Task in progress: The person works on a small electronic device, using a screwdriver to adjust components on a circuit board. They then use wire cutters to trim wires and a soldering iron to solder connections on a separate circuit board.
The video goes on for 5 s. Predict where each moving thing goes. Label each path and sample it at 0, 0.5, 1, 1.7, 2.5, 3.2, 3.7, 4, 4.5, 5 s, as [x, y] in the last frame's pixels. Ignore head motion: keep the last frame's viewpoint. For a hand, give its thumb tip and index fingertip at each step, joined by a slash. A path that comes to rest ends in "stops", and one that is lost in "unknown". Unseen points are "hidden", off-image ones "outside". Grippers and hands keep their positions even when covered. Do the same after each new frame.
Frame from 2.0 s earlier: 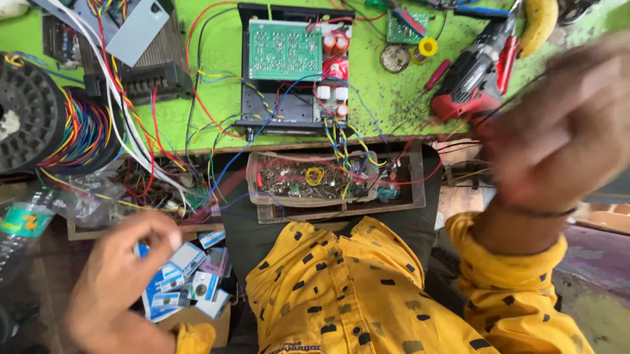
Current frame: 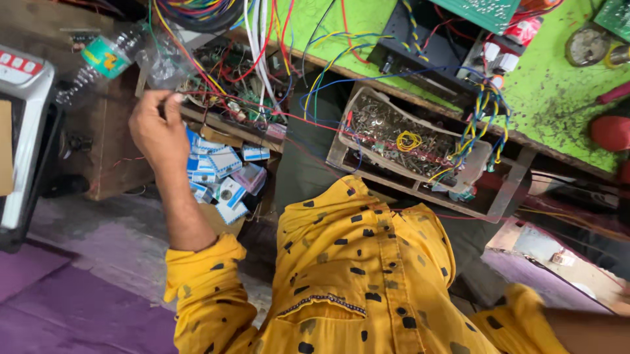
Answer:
red and black wires: [325, 128] [347, 216] [365, 163] [387, 181] [395, 179] [447, 204] [382, 213] [415, 205] [393, 194] [395, 209]
left hand: [177, 92]/[170, 94] [294, 182]/[289, 176] [290, 153]/[291, 153] [340, 146]/[337, 149] [176, 127]/[173, 133] [404, 240]/[400, 202] [280, 125]/[279, 125] [85, 87]/[107, 100] [81, 94]/[84, 103] [122, 132]/[125, 126]

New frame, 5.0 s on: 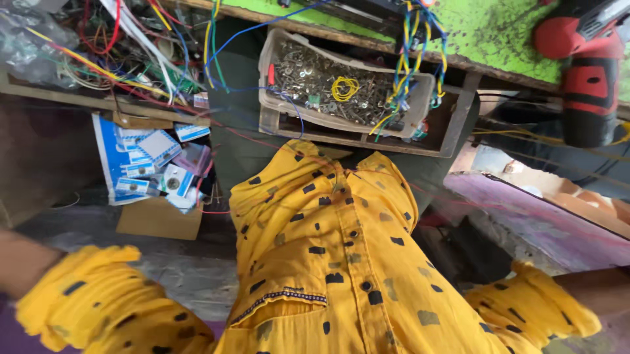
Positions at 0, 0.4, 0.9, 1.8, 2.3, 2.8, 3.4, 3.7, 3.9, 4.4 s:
red and black wires: [345, 169] [348, 161] [355, 166] [369, 157] [357, 158] [371, 150] [335, 150] [329, 167] [334, 157] [362, 156]
left hand: outside [208, 243]/[220, 184] [379, 254]/[391, 210] [340, 141]/[360, 149] [363, 197]/[362, 203] [373, 182]/[363, 149] [299, 127]/[309, 119] [307, 164]/[310, 158] [285, 138]/[292, 135] [104, 84]/[107, 81]
right hand: [575, 280]/[592, 226] [495, 281]/[529, 226] [466, 254]/[467, 233] [439, 241]/[432, 223] [363, 180]/[356, 164] [509, 173]/[511, 173] [347, 168]/[333, 171] [330, 180]/[324, 166] [367, 162]/[354, 166] [470, 107]/[451, 114]

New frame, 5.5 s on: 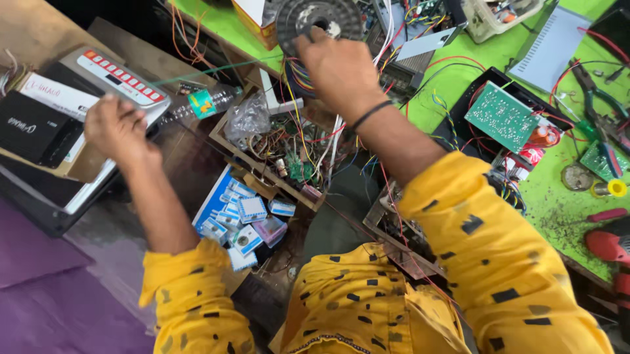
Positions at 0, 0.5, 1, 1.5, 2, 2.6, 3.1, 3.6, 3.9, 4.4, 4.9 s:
red and black wires: [408, 256] [408, 256] [408, 256] [408, 256] [437, 245] [399, 233] [395, 245] [395, 240] [380, 244] [401, 239] [421, 258]
green wire: [202, 73] [168, 98] [254, 139] [373, 166] [375, 175] [356, 172] [359, 184] [362, 183] [361, 189] [353, 175] [359, 175]
wire cutters with red and dark handles: [602, 143] [602, 143] [602, 143] [602, 143] [602, 143] [602, 143] [602, 143] [602, 143] [602, 143] [562, 205] [521, 268]
left hand: [100, 71]/[102, 75] [58, 137]/[58, 137] [258, 156]/[250, 137] [448, 212]/[449, 204] [428, 225]/[428, 219] [402, 224]/[405, 221] [409, 234]/[406, 233] [403, 235]/[399, 232] [405, 239]/[398, 239] [399, 207]/[402, 205] [421, 219]/[418, 220]
right hand: [309, 52]/[304, 39] [292, 62]/[295, 48] [346, 148]/[351, 145] [451, 245]/[458, 231] [453, 222]/[450, 218] [425, 231]/[422, 223] [426, 234]/[431, 224] [415, 234]/[412, 227] [419, 246]/[417, 241] unknown

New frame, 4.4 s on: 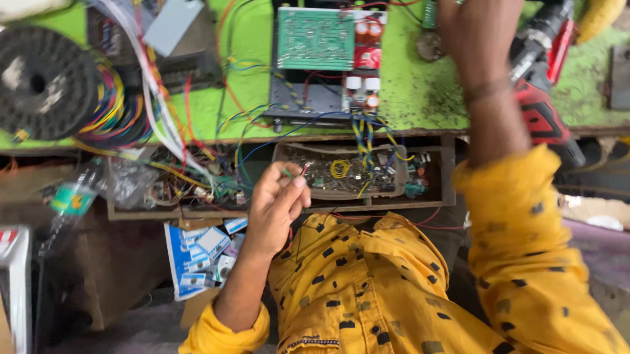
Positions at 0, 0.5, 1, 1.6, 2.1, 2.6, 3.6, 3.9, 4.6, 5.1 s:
red and black wires: [320, 208] [349, 215] [351, 216] [330, 219] [331, 221] [333, 217] [323, 214] [323, 215] [328, 216] [334, 216]
green wire: [236, 185] [242, 180] [253, 184] [247, 187] [247, 191] [250, 191] [244, 195] [245, 195] [243, 193] [249, 191]
wire cutters with red and dark handles: [438, 89] [433, 171] [429, 245] [357, 218] [356, 223] [357, 226] [346, 220] [346, 220] [362, 214] [376, 215]
left hand: [300, 181]/[303, 176] [323, 181]/[324, 182] [336, 201]/[334, 198] [333, 211]/[330, 209] [331, 215]/[328, 212] [326, 210]/[324, 211] [322, 206]/[325, 205] [321, 208]/[324, 205] [317, 204]/[318, 202] [312, 200]/[313, 189]

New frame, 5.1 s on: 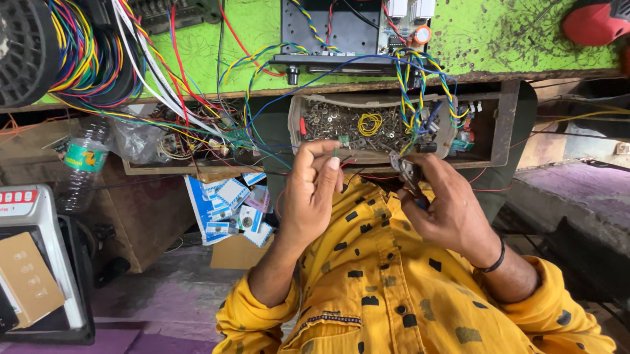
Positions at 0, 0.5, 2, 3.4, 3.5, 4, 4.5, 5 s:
red and black wires: [359, 175] [346, 178] [355, 185] [376, 178] [374, 179] [374, 165] [346, 162] [343, 160]
wire cutters with red and dark handles: [411, 179] [382, 181] [386, 196] hidden hidden outside stops
small round flux tin: hidden hidden hidden outside outside [441, 129] [372, 166] [372, 166]
left hand: [335, 161]/[336, 148] [352, 176]/[350, 166] [349, 181]/[347, 184] [338, 153]/[338, 144] [341, 153]/[342, 141] [348, 160]/[349, 151] [345, 167]/[338, 171] [345, 167]/[340, 168]
right hand: [404, 195]/[408, 155] [389, 207]/[387, 158] [381, 228]/[370, 213] outside outside [431, 159]/[460, 122] [364, 196]/[381, 141] [369, 192]/[381, 141]

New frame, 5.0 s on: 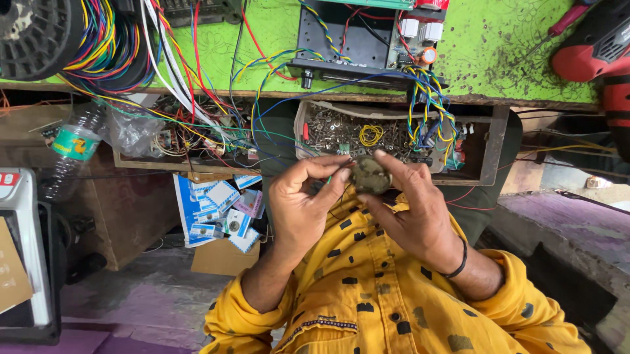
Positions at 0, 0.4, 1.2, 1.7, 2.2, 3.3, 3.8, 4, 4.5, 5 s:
red and black wires: [343, 167] [350, 177] [366, 187] [370, 187] [371, 187] [342, 186] [342, 183] [339, 185] [335, 180] [342, 182]
green wire: [256, 150] [258, 152] [269, 139] [270, 136] [270, 138] [244, 136] [247, 143] [245, 136] [239, 142] [257, 152]
small round flux tin: [370, 175] [371, 167] [391, 149] [375, 167] [378, 163] [502, 26] stops
small green circuit board: outside outside outside outside outside outside outside outside [377, 124] [378, 69]
black amplifier chassis with circuit board: [369, 34] [369, 34] [369, 34] [369, 34] [369, 34] outside stops
left hand: [344, 174]/[339, 174] [347, 175]/[343, 177] [352, 180]/[357, 179] [362, 179]/[365, 191] [359, 178]/[361, 190] [313, 160]/[313, 156] [308, 157]/[311, 144] [306, 158]/[309, 147] [313, 146]/[315, 138] [334, 138]/[338, 134]
right hand: [365, 200]/[381, 151] [372, 189]/[382, 149] [394, 166]/[403, 129] [389, 182]/[383, 151] [387, 180]/[387, 146] [353, 54]/outside outside outside [374, 156]/[385, 93] [388, 117]/[412, 62]

